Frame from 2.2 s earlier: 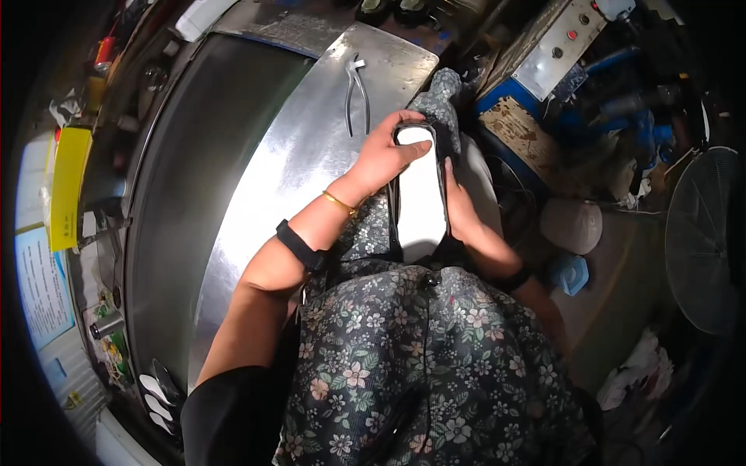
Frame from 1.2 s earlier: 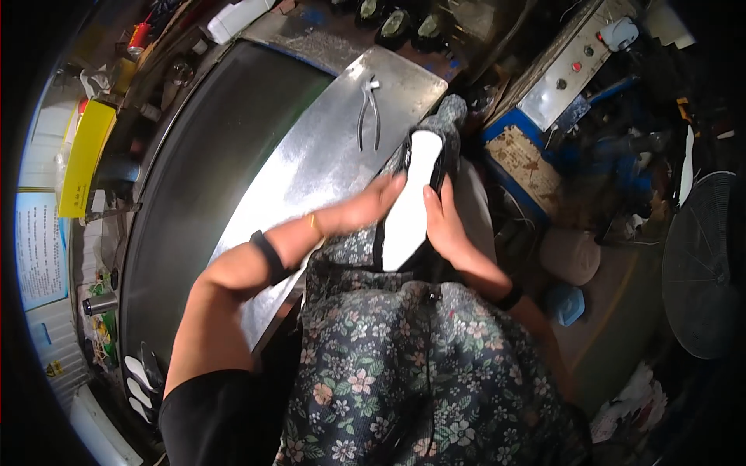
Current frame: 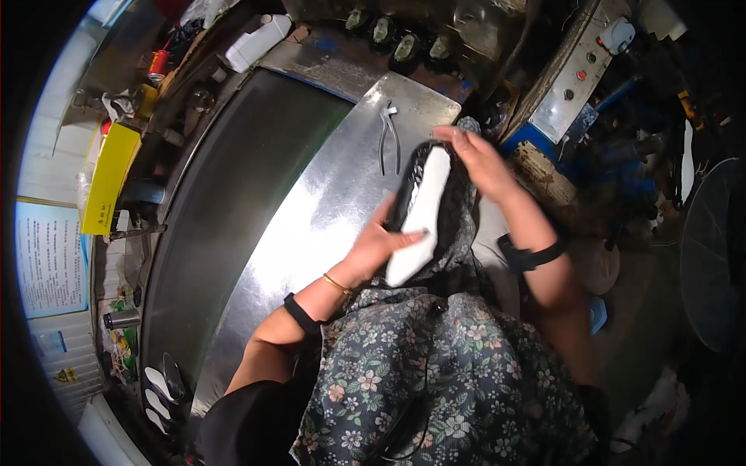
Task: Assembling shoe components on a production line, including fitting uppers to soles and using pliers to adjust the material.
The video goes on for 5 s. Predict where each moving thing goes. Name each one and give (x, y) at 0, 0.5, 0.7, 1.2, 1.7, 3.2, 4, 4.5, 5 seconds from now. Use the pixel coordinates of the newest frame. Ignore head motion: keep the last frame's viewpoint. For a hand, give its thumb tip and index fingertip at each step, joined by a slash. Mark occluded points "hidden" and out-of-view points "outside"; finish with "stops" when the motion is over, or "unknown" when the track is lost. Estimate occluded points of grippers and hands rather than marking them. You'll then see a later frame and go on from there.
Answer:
black shoe on a last with white insole: (422, 213) (340, 170) (339, 186) (339, 186) (339, 186) (699, 159) (685, 139) hidden hidden
black shoe on a last with white insole: (683, 163) (683, 143) (679, 138) (393, 107) (316, 21) (331, 29) stops
left hand: (424, 236)/(400, 194) (362, 244)/(350, 212) (397, 224)/(395, 205) (342, 96)/(374, 113) (316, 25)/(301, 24) (439, 263)/(449, 249) (449, 259)/(454, 248) (333, 239)/(330, 221) (214, 303)/(201, 298)
right hand: (455, 131)/(436, 132) (666, 161)/(685, 151) (651, 171)/(678, 155) (451, 151)/(432, 126) (509, 235)/(508, 227) (682, 174)/(698, 162) (667, 157)/(682, 146) unknown

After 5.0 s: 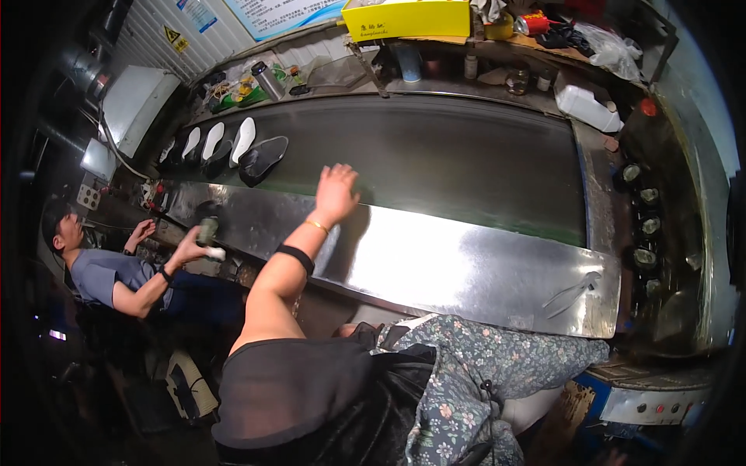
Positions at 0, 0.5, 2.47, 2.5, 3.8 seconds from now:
black shoe on a last with white insole: (209, 224) (366, 251) (538, 384) (536, 383) (526, 369)
left hand: (355, 190)/(354, 174) (364, 202)/(356, 189) (571, 369)/(587, 357) (568, 370)/(584, 358) (525, 345)/(531, 334)
right hand: (605, 456)/(612, 454) (582, 364)/(591, 351) (552, 388)/(541, 384) (553, 388)/(542, 379) (527, 373)/(548, 374)

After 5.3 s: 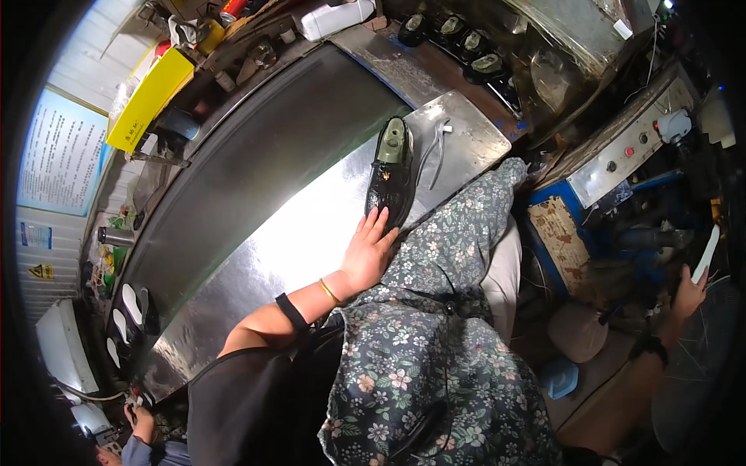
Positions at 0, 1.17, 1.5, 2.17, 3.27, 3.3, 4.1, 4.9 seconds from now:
black shoe on a last with white insole: (701, 256) (529, 318) (514, 129) (500, 101) stops
black shoe on a last with white insole: (390, 175) (395, 175) (401, 173) (476, 246) (490, 262) (492, 262) (516, 273) (527, 295)
left hand: (388, 248)/(397, 227) (436, 234)/(442, 225) (412, 160)/(385, 140) (481, 221)/(488, 199) (484, 276)/(500, 220) (486, 277)/(501, 220) (495, 305)/(505, 256) (507, 330)/(528, 274)
right hand: (690, 265)/(705, 266) (572, 348)/(569, 333) (517, 142)/(533, 137) (502, 215)/(518, 185) (481, 266)/(503, 223) (483, 265)/(505, 223) (521, 296)/(535, 248) (514, 318)/(540, 271)

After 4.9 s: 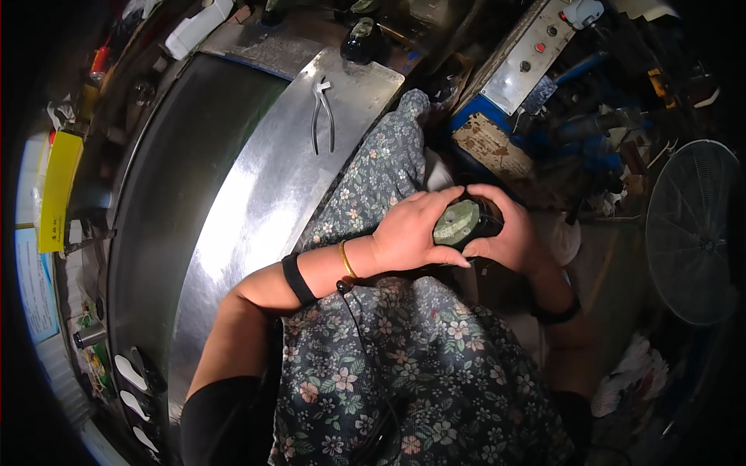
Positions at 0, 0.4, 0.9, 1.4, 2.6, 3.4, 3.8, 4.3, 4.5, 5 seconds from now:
black shoe on a last with white insole: (466, 224) (439, 151) (686, 133) (677, 126) hidden (674, 109) stops
black shoe on a last with white insole: hidden hidden hidden hidden (169, 286) (248, 154) (406, 217) (398, 197) (396, 211) (396, 207)
left hand: (464, 267)/(459, 199) (415, 128)/(411, 127) (384, 229)/(389, 218) (389, 222)/(393, 212) (162, 307)/(146, 314) (233, 204)/(256, 195) (417, 131)/(434, 155) (386, 142)/(385, 124) (388, 169)/(387, 147) (384, 172)/(388, 145)
right hand: (465, 251)/(472, 190) (437, 216)/(456, 163) (656, 155)/(673, 138) (632, 132)/(652, 120) (565, 129)/(569, 126) (417, 118)/(417, 82) (410, 193)/(421, 164) (420, 188)/(413, 193) (416, 174)/(395, 194) (406, 199)/(404, 180)

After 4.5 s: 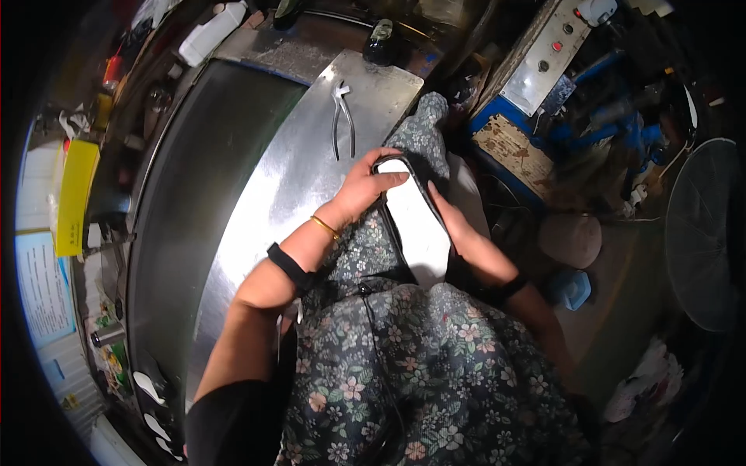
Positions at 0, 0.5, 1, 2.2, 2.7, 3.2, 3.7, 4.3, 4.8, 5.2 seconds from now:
black shoe on a last with white insole: (689, 111) (689, 111) (689, 111) (689, 111) (679, 147) (393, 162) (399, 256) (310, 16) stops
black shoe on a last with white insole: (414, 219) (414, 215) (384, 196) (393, 204) (289, 161) (280, 168) (280, 168) (281, 170) (581, 104) (678, 125)
left hand: (406, 176)/(404, 154) (401, 179)/(405, 151) (382, 154)/(364, 167) (399, 226)/(387, 196) (319, 221)/(300, 189) (332, 110)/(381, 113) (368, 205)/(366, 185) (285, 161)/(253, 148) (374, 214)/(374, 175) (342, 206)/(342, 192)
right hand: (434, 180)/(414, 200) (424, 206)/(422, 187) (391, 189)/(421, 157) (427, 93)/(380, 110) (669, 140)/(683, 132) (411, 226)/(434, 172) (434, 253)/(420, 237) (297, 109)/(301, 95) (594, 159)/(603, 117) (671, 147)/(682, 128)

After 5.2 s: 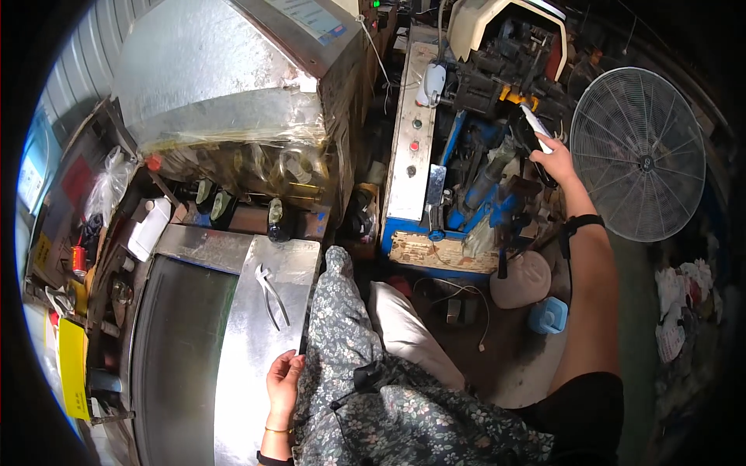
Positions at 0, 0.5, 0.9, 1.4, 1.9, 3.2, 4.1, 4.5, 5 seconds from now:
black shoe on a last with white insole: (532, 134) (527, 135) (524, 123) (521, 107) (523, 103) (521, 104) (528, 126) (465, 195) (358, 347)
left hand: (298, 362)/(295, 352) (326, 370)/(323, 360) (328, 368)/(326, 360) (319, 368)/(315, 362) (321, 367)/(315, 358) (325, 364)/(318, 356) (330, 365)/(322, 352) (362, 319)/(349, 293) (338, 317)/(328, 302)
right hand: (534, 158)/(537, 132) (517, 164)/(524, 139) (516, 145)/(521, 124) (515, 127)/(521, 107) (515, 123)/(523, 105) (516, 113)/(536, 103) (520, 147)/(543, 130) (462, 254)/(498, 210) (367, 328)/(373, 327)

